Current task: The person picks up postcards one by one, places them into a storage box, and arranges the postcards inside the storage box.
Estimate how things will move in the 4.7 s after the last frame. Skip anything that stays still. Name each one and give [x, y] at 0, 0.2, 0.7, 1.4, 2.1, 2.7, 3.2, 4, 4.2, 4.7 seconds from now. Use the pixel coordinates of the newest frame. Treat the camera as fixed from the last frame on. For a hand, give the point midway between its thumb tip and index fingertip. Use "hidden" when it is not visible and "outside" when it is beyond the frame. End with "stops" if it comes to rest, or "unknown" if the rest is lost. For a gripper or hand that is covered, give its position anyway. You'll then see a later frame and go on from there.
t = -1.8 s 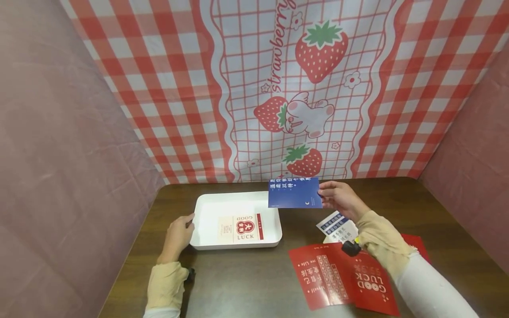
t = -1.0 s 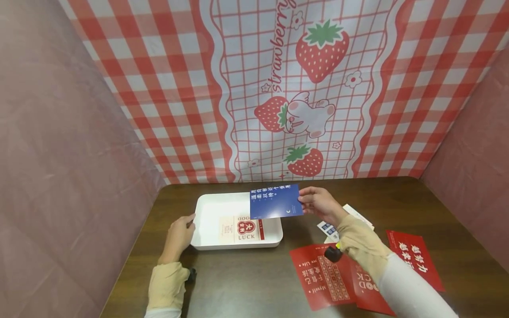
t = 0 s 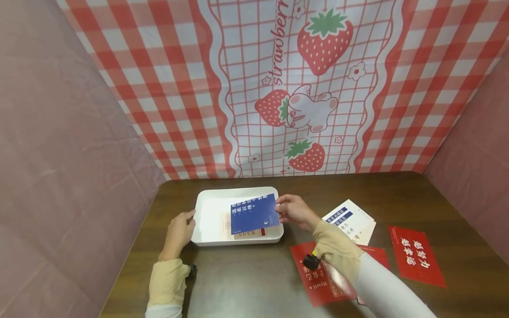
blue postcard: [254, 215] [252, 216] [246, 219] [241, 226] stops
right hand: [280, 206] [277, 208] [272, 214] [274, 211] [295, 198] [307, 192] [321, 193] [339, 206] [343, 209] [347, 216]

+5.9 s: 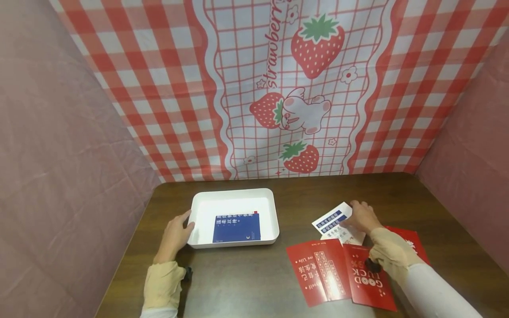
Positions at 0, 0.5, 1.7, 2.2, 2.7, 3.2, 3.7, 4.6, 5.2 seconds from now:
white postcard with blue stripes: [337, 223] [335, 225] [329, 220] [327, 217] [326, 214] [324, 210] [321, 204] [307, 196] [294, 194]
right hand: [351, 214] [351, 217] [349, 205] [348, 202] [346, 199] [345, 196] [344, 193] [332, 188] [320, 188]

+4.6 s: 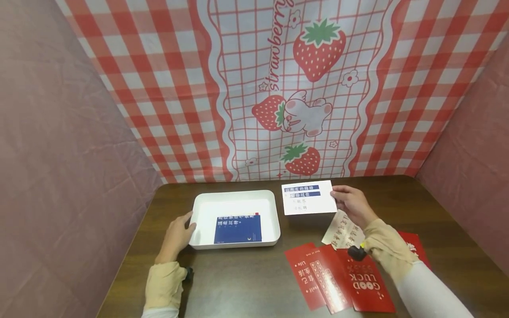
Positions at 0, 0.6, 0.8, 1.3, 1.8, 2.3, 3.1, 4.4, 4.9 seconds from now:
white postcard with blue stripes: [309, 198] [296, 195] [292, 196] [284, 199] [276, 205] [266, 211] [251, 221] [239, 231] [239, 231]
right hand: [333, 190] [322, 190] [318, 190] [308, 192] [301, 198] [290, 202] [275, 211] [284, 207] [300, 204]

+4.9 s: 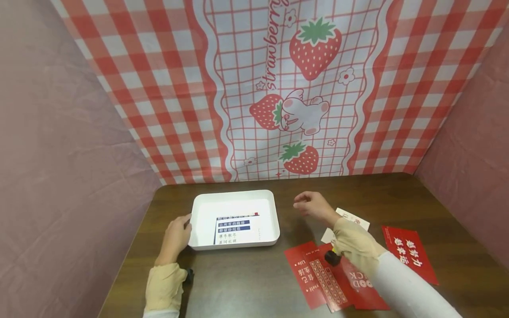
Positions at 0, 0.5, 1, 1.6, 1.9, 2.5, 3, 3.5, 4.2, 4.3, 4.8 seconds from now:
cream postcard with red calligraphy: [352, 222] [352, 222] [352, 222] [341, 228] [340, 229] [341, 230] [340, 227] [339, 228] [339, 225] [339, 225] [335, 222]
right hand: [299, 203] [317, 203] [327, 206] [338, 217] [342, 219] [345, 221] [347, 221] [348, 222] [349, 217] [349, 216] [348, 209]

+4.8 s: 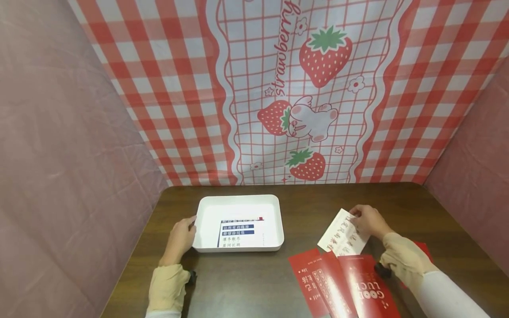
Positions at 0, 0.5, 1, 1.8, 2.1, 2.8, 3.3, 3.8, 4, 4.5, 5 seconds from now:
cream postcard with red calligraphy: [344, 234] [340, 230] [338, 224] [331, 214] [327, 210] [314, 204] [299, 203] [284, 204] [277, 207] [259, 220] [253, 228]
right hand: [354, 217] [355, 213] [353, 207] [348, 201] [346, 199] [334, 193] [319, 192] [304, 195] [297, 197] [280, 207] [273, 215]

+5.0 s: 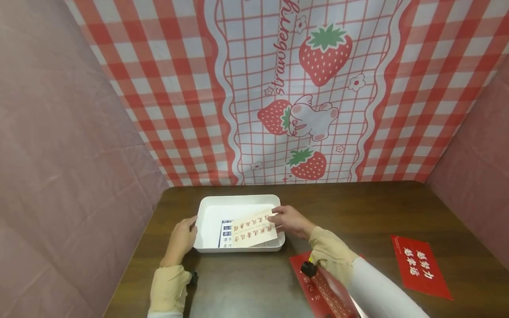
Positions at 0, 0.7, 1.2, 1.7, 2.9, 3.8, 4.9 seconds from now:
cream postcard with red calligraphy: [254, 228] [241, 234] stops
red 'Be Myself' postcard: [309, 285] [309, 285] [309, 285] [309, 285] [312, 283] [316, 280] [326, 287]
right hand: [273, 215] [276, 219] [289, 217] [300, 222] [307, 257] [311, 263] [323, 259]

